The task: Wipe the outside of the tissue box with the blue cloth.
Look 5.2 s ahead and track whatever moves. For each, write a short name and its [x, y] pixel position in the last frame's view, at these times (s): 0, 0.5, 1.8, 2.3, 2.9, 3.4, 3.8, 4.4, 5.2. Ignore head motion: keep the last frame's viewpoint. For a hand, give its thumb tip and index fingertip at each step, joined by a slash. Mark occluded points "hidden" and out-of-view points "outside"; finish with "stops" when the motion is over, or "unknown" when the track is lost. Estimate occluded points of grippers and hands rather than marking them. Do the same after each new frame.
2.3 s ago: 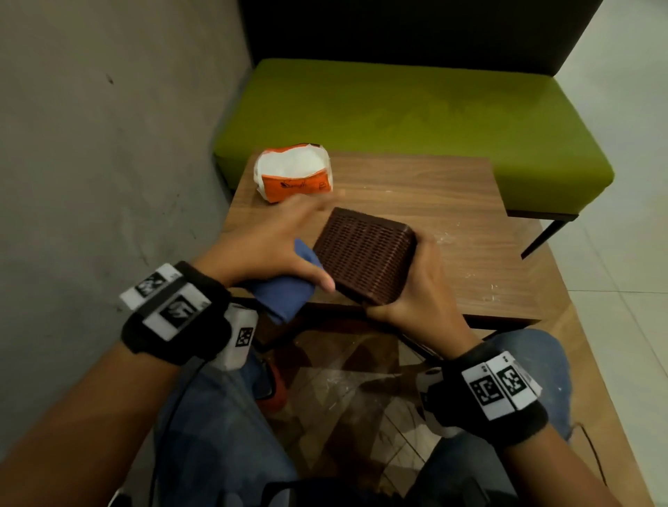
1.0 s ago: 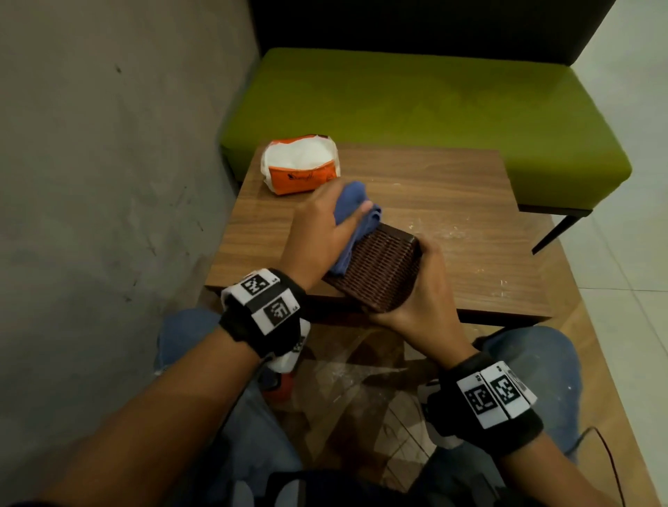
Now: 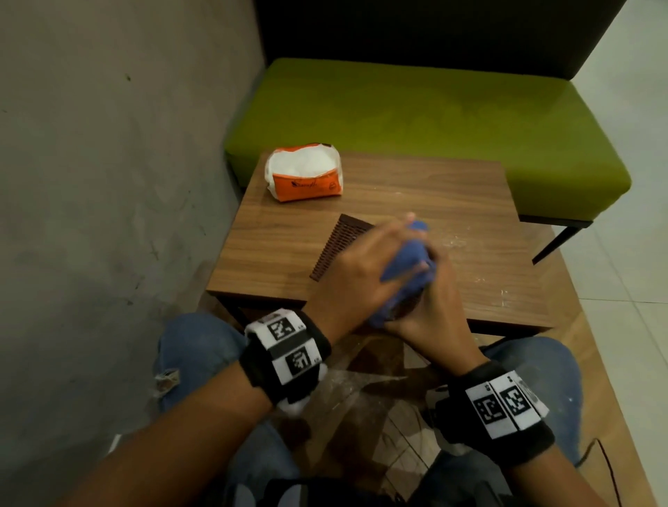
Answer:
brown woven tissue box: [350, 243] [395, 258] [384, 264] [360, 231] [378, 261] [385, 255] [396, 250] [390, 262] [403, 278]
blue cloth: [408, 267] [301, 306] [375, 217] [392, 266] [346, 188] [299, 232] [288, 296] [319, 289] [393, 231]
left hand: [418, 264]/[418, 227] [330, 314]/[335, 206] [390, 222]/[379, 193] [389, 282]/[399, 249] [354, 182]/[341, 167] [311, 228]/[314, 205] [341, 290]/[359, 190] [380, 274]/[382, 201] [395, 243]/[403, 210]
right hand: [371, 304]/[401, 249] [404, 314]/[439, 226] [364, 301]/[411, 233] [372, 293]/[427, 229] [367, 300]/[419, 240] [388, 311]/[444, 240] [417, 307]/[452, 227] [370, 307]/[425, 232] [367, 303]/[419, 240]

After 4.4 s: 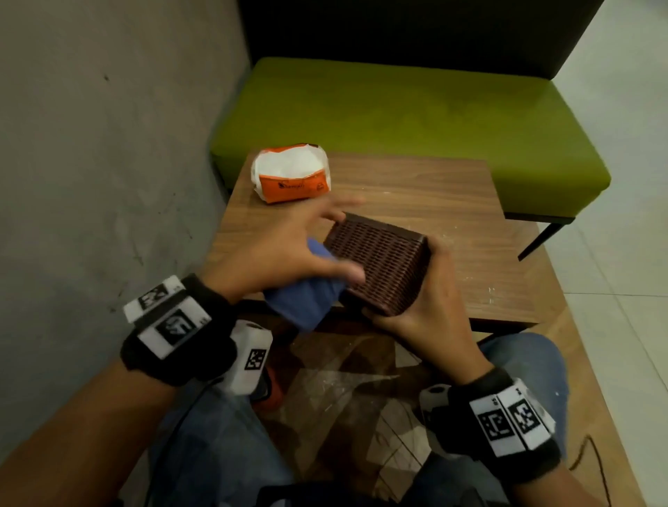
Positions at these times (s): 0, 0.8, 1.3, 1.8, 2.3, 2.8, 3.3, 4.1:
brown woven tissue box: [378, 263] [391, 279] [382, 269] [339, 248] [400, 261] [378, 273] [370, 276] [368, 280]
blue cloth: [307, 293] [380, 231] [336, 244] [393, 260] [290, 310] [323, 283] [325, 213] [283, 302]
left hand: [368, 275]/[369, 202] [383, 244]/[390, 211] [345, 261]/[342, 229] [386, 273]/[400, 239] [322, 288]/[320, 248] [349, 308]/[361, 218] [349, 195]/[318, 166] [289, 221]/[329, 255]
right hand: [359, 309]/[412, 232] [356, 305]/[406, 240] [359, 312]/[417, 245] [358, 307]/[396, 247] [405, 304]/[452, 232] [387, 326]/[435, 222] [366, 326]/[403, 245] [393, 341]/[406, 262]

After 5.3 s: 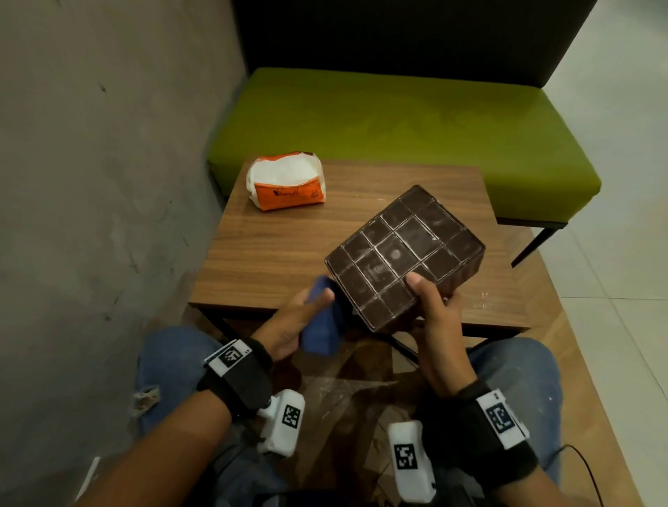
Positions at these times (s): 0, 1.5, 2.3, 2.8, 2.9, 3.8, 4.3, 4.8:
brown woven tissue box: [404, 258] [420, 261] [415, 261] [402, 256] [404, 254] [422, 256] [429, 248] [429, 245]
blue cloth: [324, 319] [347, 271] [361, 267] [361, 284] [365, 264] [376, 270] [386, 305] [385, 270]
left hand: [339, 288]/[343, 282] [342, 287]/[338, 284] [369, 286]/[365, 261] [369, 290]/[356, 288] [373, 276]/[360, 270] [384, 282]/[367, 285] [395, 310]/[380, 313] [397, 276]/[379, 279]
right hand: [409, 278]/[428, 269] [422, 263]/[459, 256] [417, 265]/[446, 252] [409, 260]/[447, 238] [404, 263]/[445, 239] [420, 261]/[471, 253] [431, 250]/[483, 241] [420, 260]/[469, 248]

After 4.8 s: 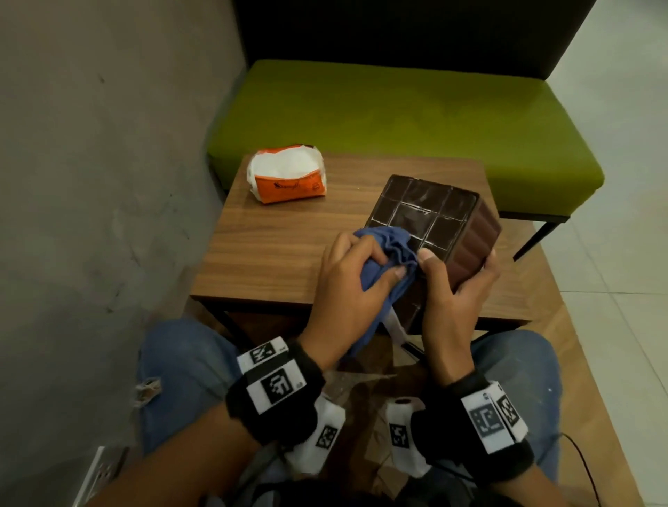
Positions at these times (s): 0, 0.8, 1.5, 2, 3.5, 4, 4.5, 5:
brown woven tissue box: [432, 236] [424, 261] [421, 264] [403, 258] [406, 259] [393, 269] [398, 274] [397, 280]
blue cloth: [388, 261] [360, 280] [362, 279] [297, 288] [355, 250] [319, 265] [345, 271] [330, 276]
left hand: [400, 267]/[382, 270] [374, 267]/[359, 270] [374, 272]/[361, 274] [294, 253]/[299, 250] [355, 280]/[359, 238] [330, 274]/[335, 254] [352, 275]/[350, 269] [341, 281]/[342, 272]
right hand: [423, 251]/[473, 239] [413, 267]/[474, 255] [408, 273]/[468, 261] [431, 245]/[414, 242] [422, 266]/[449, 259] [408, 275]/[443, 264] [416, 279]/[445, 266] [411, 282]/[441, 281]

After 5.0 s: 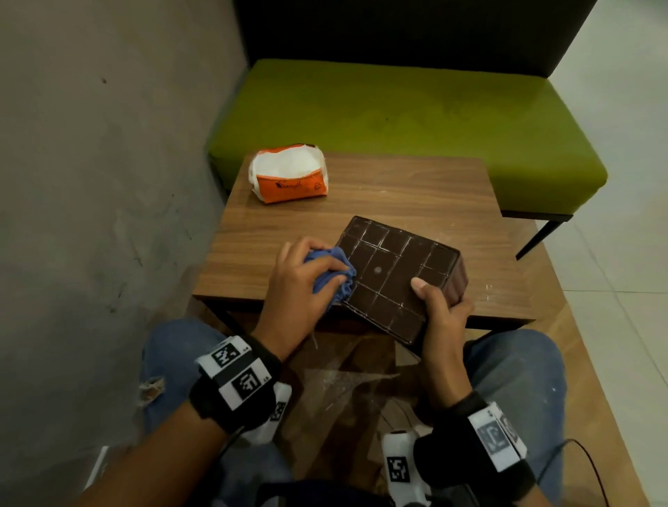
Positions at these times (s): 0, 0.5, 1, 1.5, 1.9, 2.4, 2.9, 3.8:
brown woven tissue box: [400, 279] [407, 266] [400, 281] [394, 278] [393, 267] [391, 259] [406, 262] [388, 277]
blue cloth: [333, 275] [382, 292] [342, 278] [332, 256] [332, 241] [330, 249] [328, 274] [340, 242]
left hand: [344, 280]/[345, 271] [385, 299]/[389, 289] [350, 279]/[353, 272] [341, 253]/[341, 246] [341, 230]/[340, 224] [335, 242]/[334, 237] [338, 257]/[339, 252] [346, 237]/[348, 230]
right hand: [413, 281]/[444, 280] [416, 273]/[447, 271] [412, 285]/[445, 276] [402, 285]/[441, 264] [406, 271]/[440, 254] [411, 259]/[440, 247] [426, 266]/[455, 251] [392, 279]/[431, 261]

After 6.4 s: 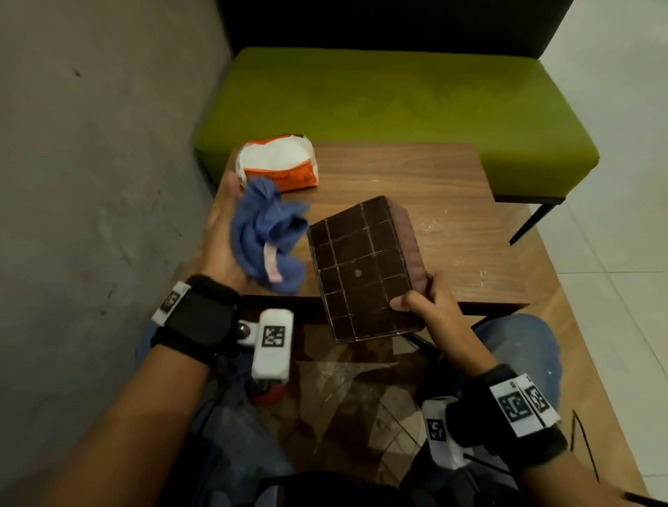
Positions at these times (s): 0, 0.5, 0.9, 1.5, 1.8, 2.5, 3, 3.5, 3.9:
brown woven tissue box: [365, 268] [360, 278] [360, 266] [379, 230] [364, 266] [398, 225] [396, 213] [379, 267] [377, 276]
blue cloth: [268, 233] [346, 210] [314, 222] [377, 289] [339, 216] [358, 227] [421, 262] [327, 215] [393, 218]
left hand: [229, 189]/[252, 192] [341, 213]/[346, 177] [329, 218]/[320, 189] [384, 299]/[387, 260] [352, 202]/[342, 177] [363, 242]/[352, 195] [416, 290]/[426, 243] [333, 196]/[331, 176] [380, 248]/[403, 216]
right hand: [394, 299]/[401, 271] [379, 287]/[388, 236] [392, 292]/[399, 237] [405, 259]/[417, 237] [376, 284]/[401, 245] [398, 264]/[429, 207] [386, 241]/[404, 218] [404, 304]/[435, 244] [393, 291]/[415, 233]

